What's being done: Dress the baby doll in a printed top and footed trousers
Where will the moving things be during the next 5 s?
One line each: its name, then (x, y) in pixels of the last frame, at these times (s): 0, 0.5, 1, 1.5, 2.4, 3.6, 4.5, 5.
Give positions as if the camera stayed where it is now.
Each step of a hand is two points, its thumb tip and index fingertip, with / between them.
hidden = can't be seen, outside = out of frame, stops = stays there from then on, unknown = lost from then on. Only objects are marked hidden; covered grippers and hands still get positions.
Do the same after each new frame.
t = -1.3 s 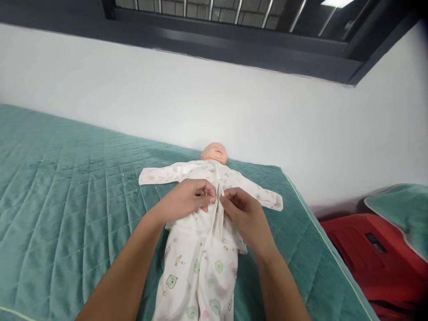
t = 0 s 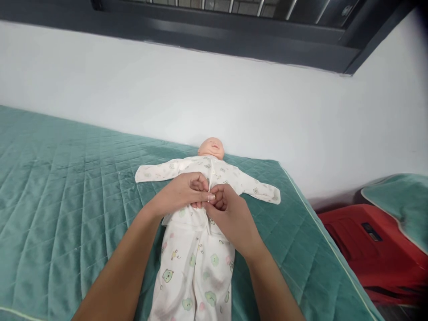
left hand: (216, 196)/(207, 194) (210, 192)/(206, 193) (205, 196)/(206, 192) (203, 198)/(207, 194) (198, 175)/(199, 174) (159, 212)/(164, 204) (161, 232)/(164, 232) (144, 187)/(147, 171)
right hand: (207, 202)/(208, 195) (208, 203)/(207, 188) (217, 194)/(214, 195) (214, 194)/(212, 196) (217, 190)/(213, 193) (180, 222)/(179, 226) (179, 231)/(181, 238) (224, 188)/(222, 175)

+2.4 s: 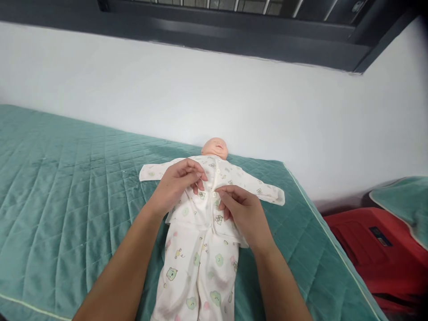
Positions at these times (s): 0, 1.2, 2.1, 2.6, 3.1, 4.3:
white printed baby top: (211, 191) (209, 195) (206, 195) (207, 194) (207, 197) (202, 193)
left hand: (202, 174)/(203, 173) (163, 211)/(168, 203) (164, 231)/(167, 231) (148, 186)/(151, 170) (144, 176)/(149, 164) (137, 175)/(141, 164)
right hand: (221, 190)/(217, 193) (184, 221)/(183, 225) (183, 230)/(185, 238) (228, 189)/(226, 175) (217, 194)/(220, 173) (217, 160)/(213, 161)

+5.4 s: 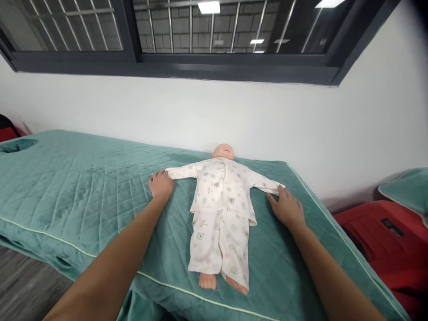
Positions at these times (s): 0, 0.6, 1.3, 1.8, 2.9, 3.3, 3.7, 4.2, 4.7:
white printed baby trousers: (220, 243) (220, 243) (219, 236) (217, 242) (226, 249) (223, 245) (223, 244) (222, 244) (221, 251)
left hand: (167, 178)/(169, 172) (170, 199)/(175, 184) (193, 269)/(197, 255) (186, 277)/(189, 272) (223, 286)/(229, 284) (233, 296)/(241, 276) (245, 294)/(246, 278) (234, 293)/(238, 278) (206, 297)/(214, 284)
right hand: (269, 193)/(278, 185) (278, 195)/(283, 188) (223, 279)/(216, 271) (224, 286)/(216, 284) (261, 305)/(254, 299) (251, 305)/(247, 304) (254, 307)/(250, 311) (246, 304)/(239, 300) (246, 305)/(250, 277)

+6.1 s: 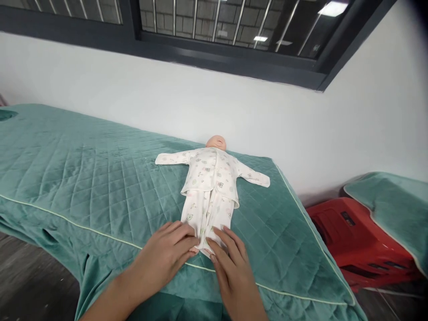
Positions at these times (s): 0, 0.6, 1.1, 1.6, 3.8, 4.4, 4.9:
white printed baby top: (212, 171) (212, 171) (215, 170) (218, 163) stops
white printed baby trousers: (208, 218) (206, 223) (210, 220) (214, 209) stops
baby doll: (217, 143) (217, 143) (219, 138) (222, 135) (220, 139) stops
left hand: (193, 249)/(200, 245) (183, 173)/(184, 172) (204, 157)/(203, 158) (206, 152)/(206, 154) unknown
right hand: (219, 257)/(207, 240) (247, 190)/(245, 188) (233, 167)/(230, 166) (235, 161)/(232, 159) unknown

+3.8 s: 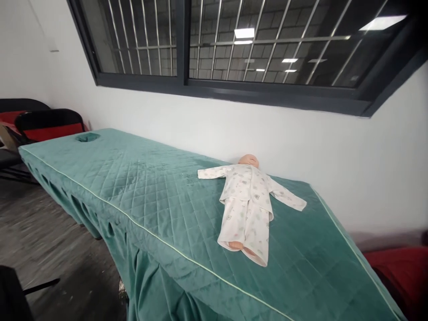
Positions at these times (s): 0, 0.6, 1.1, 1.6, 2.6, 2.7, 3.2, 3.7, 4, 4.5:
bundle of white teal-print clothes: hidden hidden (291, 251) (332, 270) (330, 241) stops

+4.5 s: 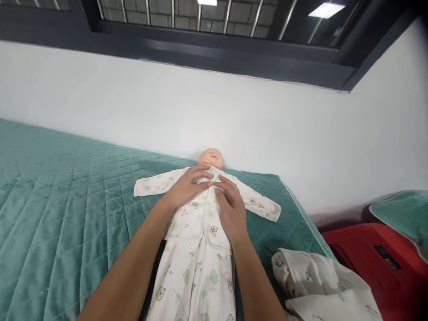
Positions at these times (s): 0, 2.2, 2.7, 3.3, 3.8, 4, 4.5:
left hand: (211, 183)/(214, 181) (207, 205)/(211, 204) (208, 204)/(208, 203) (210, 201)/(214, 193) (209, 189)/(210, 178) (209, 186)/(210, 182) (179, 166)/(178, 168)
right hand: (219, 189)/(213, 184) (213, 202)/(221, 175) (212, 201)/(218, 175) (217, 188)/(222, 187) (219, 189)/(222, 193) (233, 186)/(236, 190) (235, 189)/(236, 184)

